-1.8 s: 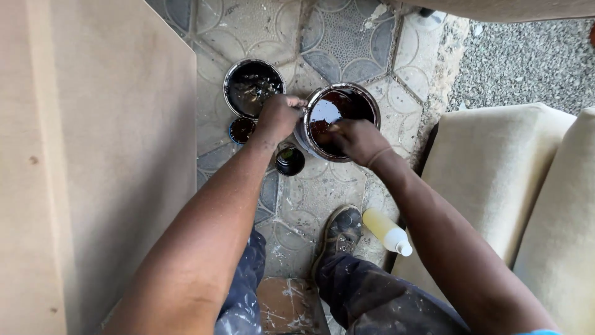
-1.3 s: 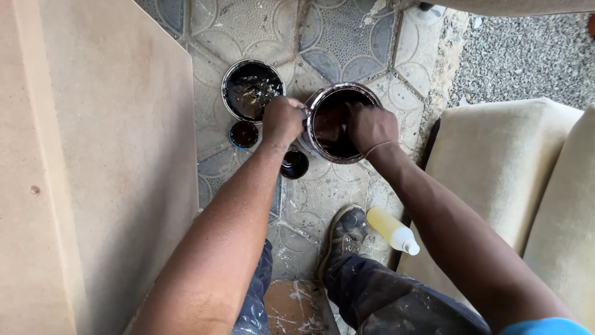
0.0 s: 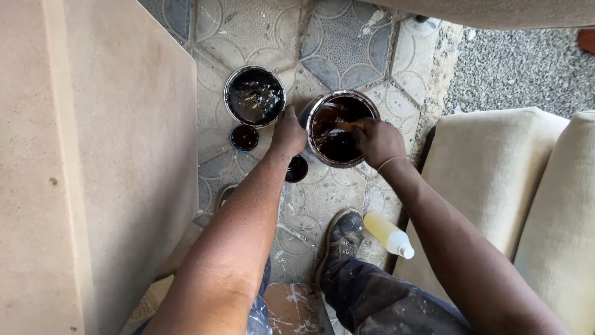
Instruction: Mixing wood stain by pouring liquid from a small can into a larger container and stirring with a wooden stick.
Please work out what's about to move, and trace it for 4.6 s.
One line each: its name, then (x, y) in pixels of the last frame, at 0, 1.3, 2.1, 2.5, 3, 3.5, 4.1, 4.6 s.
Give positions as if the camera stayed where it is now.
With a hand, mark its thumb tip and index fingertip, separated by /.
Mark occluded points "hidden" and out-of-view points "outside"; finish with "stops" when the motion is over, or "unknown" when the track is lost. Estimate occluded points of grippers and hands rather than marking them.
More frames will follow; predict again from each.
large blue stain can: (338, 128) (359, 119) (364, 125) (365, 134) (371, 134) (365, 126) (356, 139) (355, 145)
wooden stirring stick: (351, 126) (386, 126) (386, 117) (387, 108) (384, 161) (403, 109) (401, 116) (354, 151)
left hand: (300, 129)/(295, 110) (313, 131)/(314, 113) (293, 195)/(306, 125) (290, 187)/(310, 132) (298, 189)/(311, 131) (288, 189)/(294, 116) (294, 186)/(306, 127) (301, 190)/(310, 133)
right hand: (358, 133)/(355, 132) (393, 129)/(398, 123) (343, 194)/(351, 188) (368, 114)/(364, 114) (393, 159)/(391, 156) (398, 136)/(402, 108) (397, 132)/(394, 109) (362, 161)/(347, 166)

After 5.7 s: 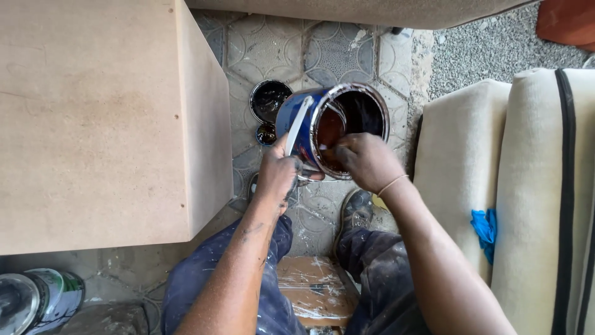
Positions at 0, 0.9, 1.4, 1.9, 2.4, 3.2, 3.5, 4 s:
large blue stain can: (335, 129) (330, 121) (326, 111) (327, 114) (338, 125) (334, 135) (333, 128) (335, 135)
wooden stirring stick: (330, 154) (349, 130) (356, 121) (364, 112) (341, 148) (361, 124) (357, 132) (364, 116)
left hand: (298, 162)/(300, 126) (295, 159)/(295, 119) (292, 158)/(294, 114) (293, 157)/(291, 114) (301, 158)/(302, 120) (300, 166)/(294, 132) (295, 162)/(290, 126) (300, 165)/(297, 129)
right hand: (337, 150)/(334, 156) (365, 132)/(350, 131) (361, 125)/(353, 118) (366, 115)/(360, 113) (349, 149)/(350, 156) (366, 130)/(370, 144) (363, 135)/(366, 144) (370, 122)/(370, 130)

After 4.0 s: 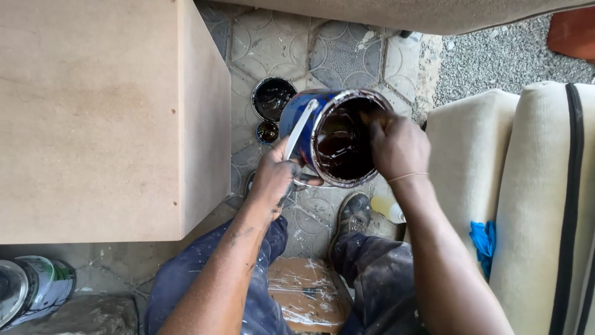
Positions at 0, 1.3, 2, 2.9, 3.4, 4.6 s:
large blue stain can: (338, 136) (339, 133) (344, 129) (336, 118) (334, 119) (355, 131)
wooden stirring stick: (369, 118) (363, 115) (334, 155) (376, 126) (370, 128) (396, 117)
left hand: (301, 164)/(300, 128) (300, 167)/(296, 131) (301, 168)/(299, 128) (294, 166)/(293, 121) (295, 167)/(291, 120) (321, 164)/(320, 136)
right hand: (375, 124)/(375, 133) (360, 125)/(364, 133) (342, 157)/(341, 162) (389, 132)/(374, 121) (375, 132)/(365, 126) (394, 124)/(391, 116)

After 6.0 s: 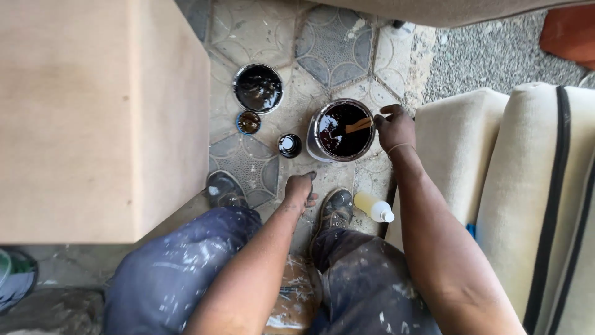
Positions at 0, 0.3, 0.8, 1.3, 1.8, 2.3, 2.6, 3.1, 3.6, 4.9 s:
small tin can: (289, 145) (289, 145) (289, 145) (289, 145) (289, 145) (289, 145) (292, 136) (288, 136) (285, 131) outside
small blue lid: (248, 122) (248, 122) (248, 122) (251, 110) (264, 115) (298, 131) (294, 134) (291, 136) (289, 131) outside
left hand: (314, 174)/(308, 179) (268, 192)/(265, 192) (251, 198)/(240, 169) (264, 145)/(235, 131) (237, 95)/(219, 88) (222, 73)/(223, 72) (231, 73)/(228, 71) (239, 73)/(227, 76) (259, 74)/(251, 83) outside
right hand: (377, 119)/(382, 114) (307, 135)/(308, 136) (262, 144)/(267, 128) (238, 117)/(270, 102) (261, 119)/(279, 115) (292, 142)/(313, 128) (290, 144)/(310, 125) (287, 153)/(307, 127) (283, 148)/(311, 124) outside

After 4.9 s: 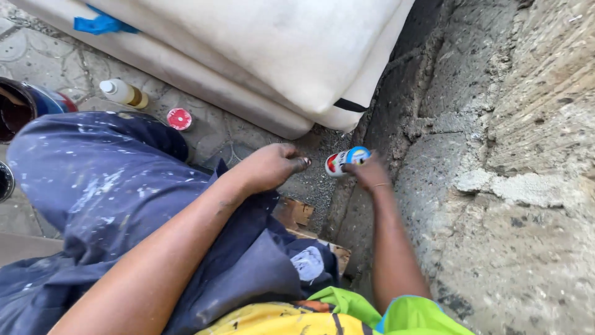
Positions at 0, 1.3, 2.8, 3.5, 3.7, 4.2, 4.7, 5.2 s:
small tin can: (344, 162) (331, 143) hidden hidden hidden hidden hidden hidden
small blue lid: (358, 157) (332, 143) hidden hidden hidden hidden hidden hidden
left hand: (306, 165)/(302, 165) (319, 129)/(306, 141) outside outside outside outside outside outside
right hand: (342, 166)/(369, 154) (367, 154)/(339, 138) outside outside outside outside outside outside

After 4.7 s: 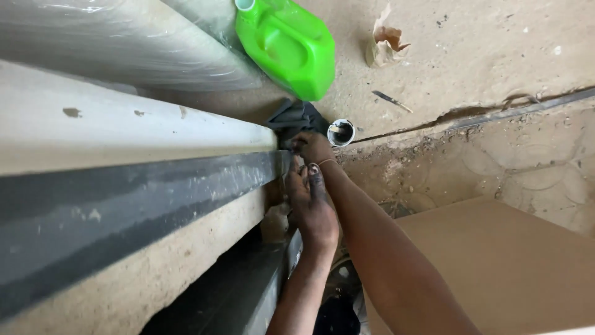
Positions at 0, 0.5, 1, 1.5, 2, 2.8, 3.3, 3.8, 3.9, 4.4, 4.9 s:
green plastic jug: (286, 47) (286, 47) (286, 47) (203, 164) hidden hidden outside outside outside outside outside
dark cloth rag: (299, 119) (301, 119) (258, 90) (258, 90) (258, 90) (258, 90) hidden hidden hidden hidden hidden
left hand: (315, 163)/(301, 155) (310, 178)/(301, 172) (297, 197)/(277, 179) (209, 328)/(199, 289) unknown
right hand: (296, 146)/(292, 142) (314, 147)/(311, 143) (301, 109)/(313, 123) (202, 166)/(217, 186) unknown

